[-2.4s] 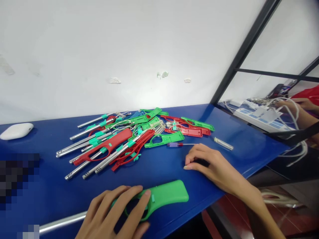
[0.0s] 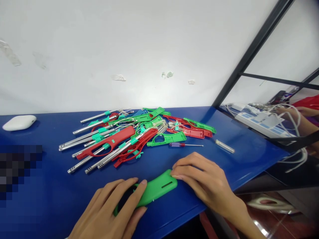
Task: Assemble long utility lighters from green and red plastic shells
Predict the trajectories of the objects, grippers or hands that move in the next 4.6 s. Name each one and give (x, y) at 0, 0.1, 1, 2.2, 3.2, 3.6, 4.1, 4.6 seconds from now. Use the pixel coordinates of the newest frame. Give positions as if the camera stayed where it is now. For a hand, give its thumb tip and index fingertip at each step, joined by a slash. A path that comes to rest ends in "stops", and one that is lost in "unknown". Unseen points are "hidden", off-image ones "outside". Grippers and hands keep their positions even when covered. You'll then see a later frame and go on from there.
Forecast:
small screwdriver with purple-red handle: (184, 145) (184, 145) (184, 145) (184, 145) (184, 145) (179, 152) (205, 159) (194, 156)
right hand: (178, 175)/(171, 175) (178, 178)/(172, 177) (175, 174)/(174, 175) (182, 177)/(171, 181) (184, 164)/(174, 170) (179, 157)/(174, 146) (207, 151)/(206, 152) (213, 142)/(214, 144)

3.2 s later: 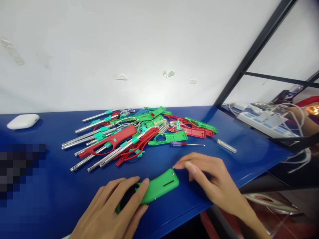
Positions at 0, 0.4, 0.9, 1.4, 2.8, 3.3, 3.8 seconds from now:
small screwdriver with purple-red handle: (185, 144) (180, 151) (207, 158) (197, 156) (194, 169) (184, 186) (188, 192)
right hand: (186, 163)/(175, 170) (180, 157)/(176, 145) (209, 150)/(208, 151) (215, 142)/(216, 144) (215, 165)/(215, 174) unknown

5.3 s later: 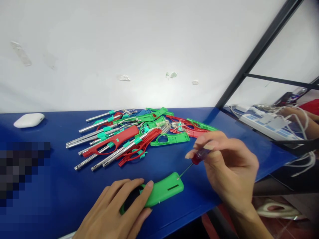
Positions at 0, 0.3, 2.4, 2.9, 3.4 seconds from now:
left hand: (143, 214)/(154, 187) (142, 215)/(154, 186) (154, 207)/(151, 187) (152, 208)/(152, 186) (151, 208)/(152, 185)

